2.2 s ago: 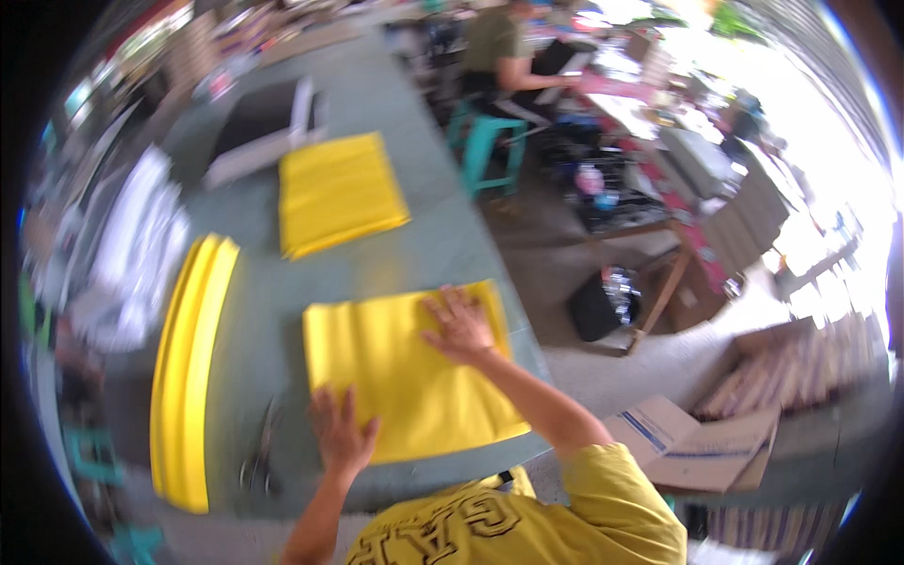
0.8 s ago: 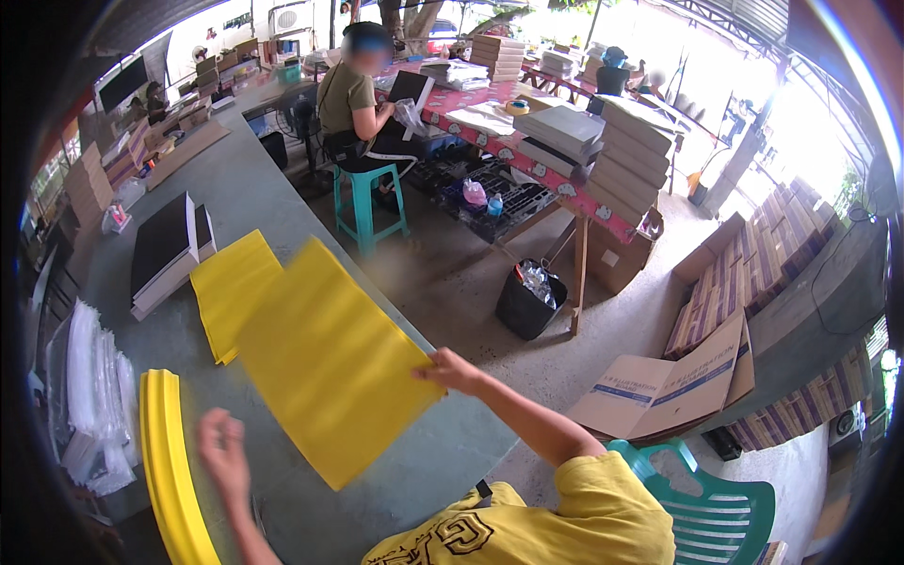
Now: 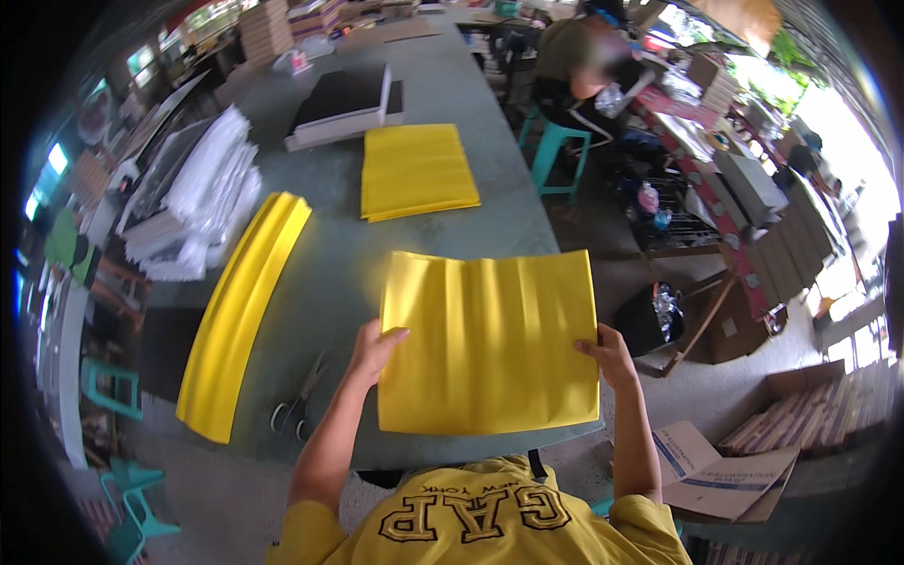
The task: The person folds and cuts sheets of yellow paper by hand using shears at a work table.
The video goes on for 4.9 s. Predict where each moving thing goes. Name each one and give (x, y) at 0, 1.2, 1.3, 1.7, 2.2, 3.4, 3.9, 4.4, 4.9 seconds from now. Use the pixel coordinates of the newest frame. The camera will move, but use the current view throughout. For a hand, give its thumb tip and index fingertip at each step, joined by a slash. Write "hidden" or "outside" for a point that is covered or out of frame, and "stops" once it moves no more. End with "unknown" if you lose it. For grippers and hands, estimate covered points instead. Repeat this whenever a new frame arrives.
right hand: (576, 344)/(578, 330) (559, 341)/(567, 322) (506, 359)/(510, 332) (454, 397)/(456, 361) (533, 359)/(551, 327) (549, 314)/(562, 312) (545, 319)/(554, 311) (552, 321)/(558, 317) (556, 336)/(562, 335)

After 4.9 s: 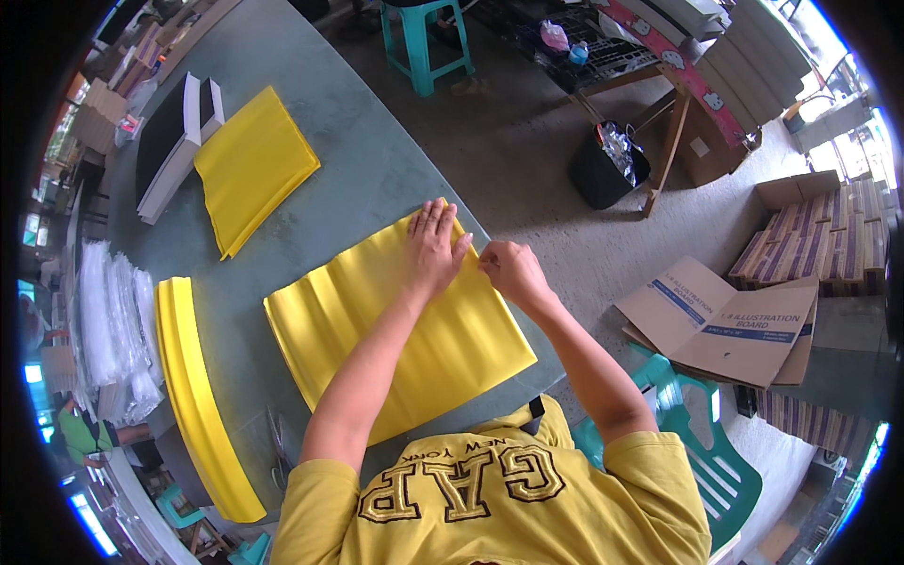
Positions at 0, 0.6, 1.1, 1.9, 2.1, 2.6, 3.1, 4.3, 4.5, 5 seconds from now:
folded yellow paper sheet: (395, 325) (395, 321) (388, 323) (388, 323) (388, 323) (388, 323) (382, 317) (431, 355) (421, 365) (421, 372)
left hand: (467, 233)/(449, 204) (471, 237)/(455, 200) (476, 236)/(455, 198) (427, 411)/(406, 356) (402, 429)/(385, 380) (356, 437)/(333, 393) (362, 425)/(338, 386) (409, 468)/(393, 445) (298, 462)/(284, 459) (302, 465)/(286, 463)
right hand: (479, 268)/(488, 263) (511, 346)/(525, 341) (455, 335)/(461, 305) (413, 365)/(415, 314) (417, 363)/(416, 313) (434, 355)/(426, 311) (493, 316)/(490, 274) (427, 443)/(425, 430) (414, 449)/(415, 438) (408, 458)/(410, 448)

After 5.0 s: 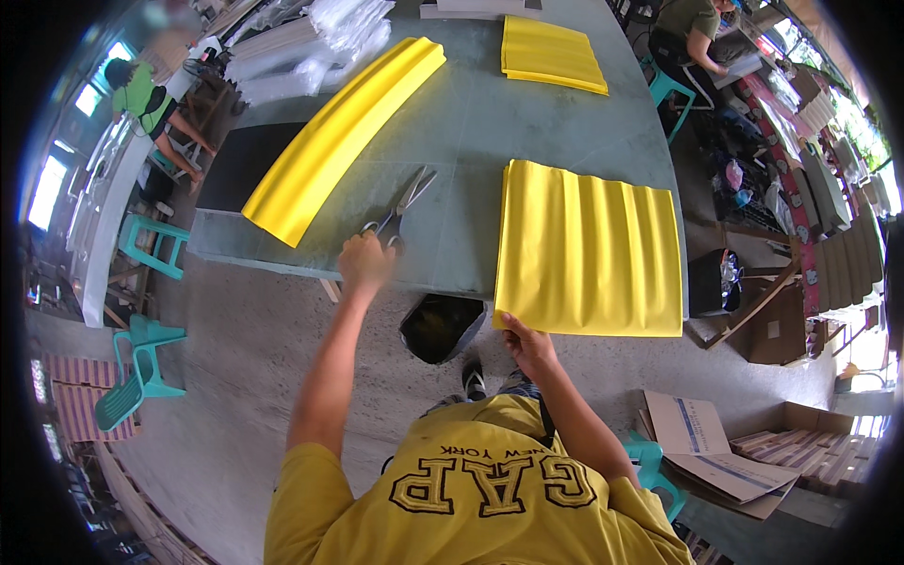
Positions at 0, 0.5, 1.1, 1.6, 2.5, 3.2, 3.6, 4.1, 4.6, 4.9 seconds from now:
folded yellow paper sheet: (590, 251) (584, 250) (576, 257) (570, 261) (566, 262) (559, 263) stops
large dark-handled scissors: (397, 212) (435, 358) (474, 378) (472, 385) (473, 385) (467, 384) stops
left hand: (388, 251)/(369, 239) (453, 399)/(445, 396) (480, 408)/(470, 402) (482, 412)/(468, 401) (481, 414)/(468, 407) (477, 411)/(464, 407) stops
right hand: (506, 317)/(508, 315) (492, 312)/(492, 308) (488, 330)/(488, 325) (486, 340)/(487, 332) (486, 342)/(488, 334) (478, 349)/(479, 341) (477, 352)/(477, 346) (477, 355)/(476, 350) (479, 361)/(476, 356) (482, 397)/(480, 394)

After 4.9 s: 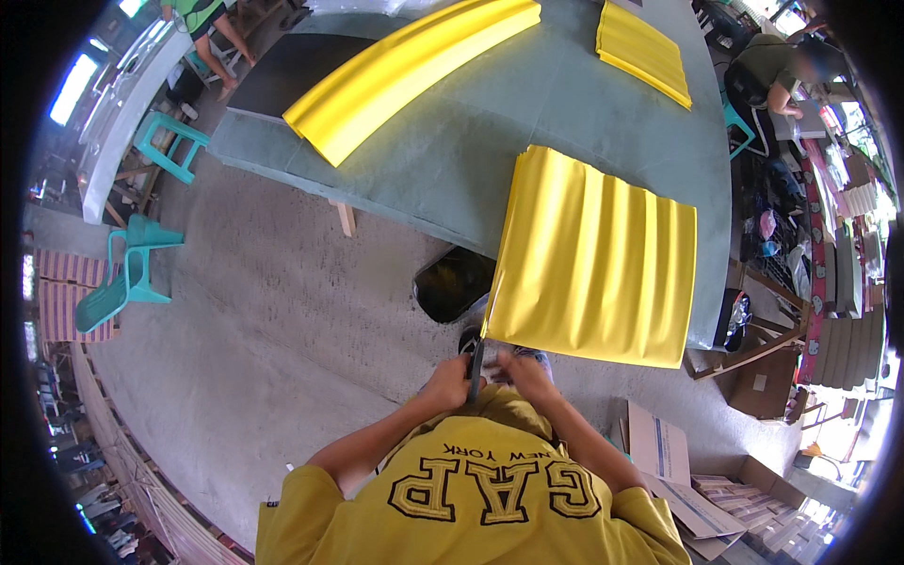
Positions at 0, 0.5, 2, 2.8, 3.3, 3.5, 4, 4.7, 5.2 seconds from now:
folded yellow paper sheet: (596, 258) (594, 258) (588, 264) hidden hidden hidden hidden (587, 274) (581, 281)
right hand: (490, 370)/(487, 366) (506, 255)/(513, 221) (505, 262)/(509, 224) unknown

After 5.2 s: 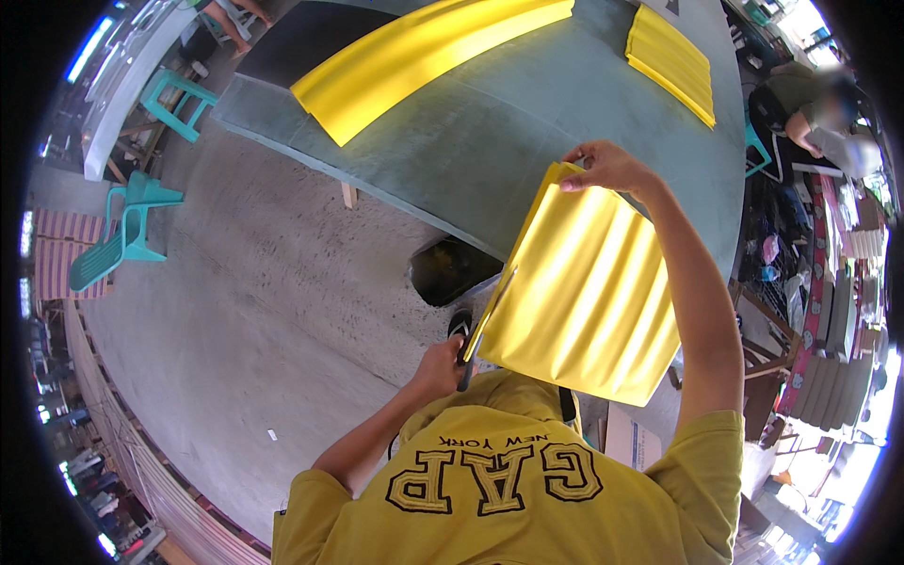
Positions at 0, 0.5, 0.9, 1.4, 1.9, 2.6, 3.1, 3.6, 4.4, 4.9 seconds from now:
folded yellow paper sheet: (582, 290) (582, 287) (585, 288) (586, 289) (593, 289) stops
large dark-handled scissors: (480, 336) (485, 332) (490, 327) (494, 316) (502, 311) (509, 308) (513, 303) (516, 295) (516, 294) (521, 288)
left hand: (471, 367)/(462, 352) (474, 363)/(464, 348) (481, 364)/(469, 347) (483, 356)/(470, 341) (491, 347)/(479, 331) (504, 348)/(488, 331) (507, 343)/(490, 327) (505, 337)/(491, 319) (506, 333)/(494, 316) (511, 328)/(498, 310)
right hand: (559, 192)/(566, 166) (552, 205)/(549, 194) (553, 207)/(550, 196) (559, 206)/(555, 195) (569, 206)/(567, 196) (571, 211)/(568, 200) (574, 214)/(570, 204) (570, 219)/(565, 207) stops

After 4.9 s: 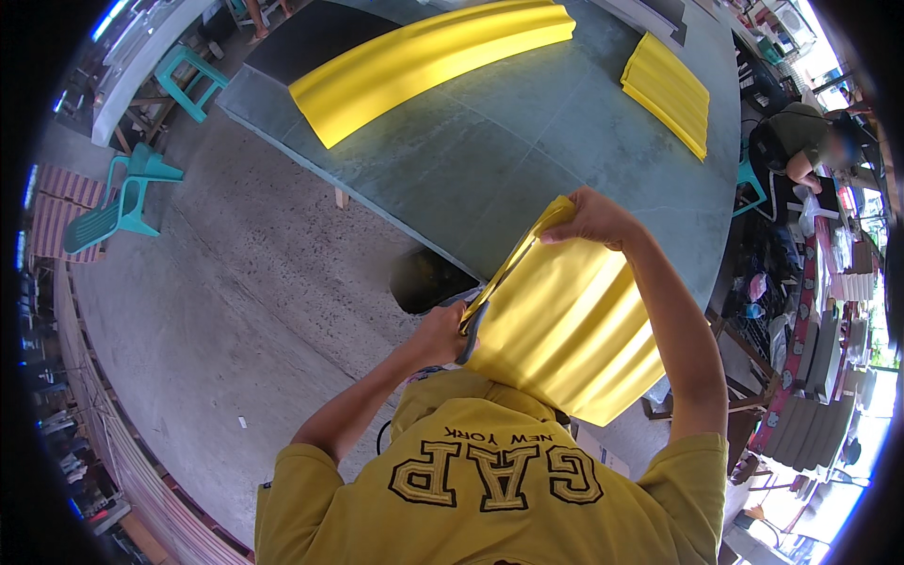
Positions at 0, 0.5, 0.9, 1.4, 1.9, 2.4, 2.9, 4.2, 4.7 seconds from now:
folded yellow paper sheet: (564, 314) (561, 315) (570, 314) (613, 315) (681, 297) (666, 289) (665, 288) (670, 282) (661, 282)
large dark-handled scissors: (487, 302) (486, 300) (497, 289) (546, 268) (620, 234) (611, 230) (614, 229) (619, 216) (620, 200)
left hand: (473, 340)/(463, 322) (470, 336)/(460, 323) (473, 325)/(464, 309) (511, 297)/(502, 279) (594, 266)/(578, 252) (588, 260)/(578, 242) (596, 256)/(587, 241) (601, 247)/(594, 226) (602, 228)/(593, 217)
right hand: (542, 242)/(541, 228) (552, 236)/(549, 228) (565, 239)/(559, 231) (631, 238)/(627, 226) (701, 206)/(696, 200) (680, 201)/(671, 201) (679, 194)/(672, 203) (669, 190)/(663, 197) (654, 187)/(648, 191)

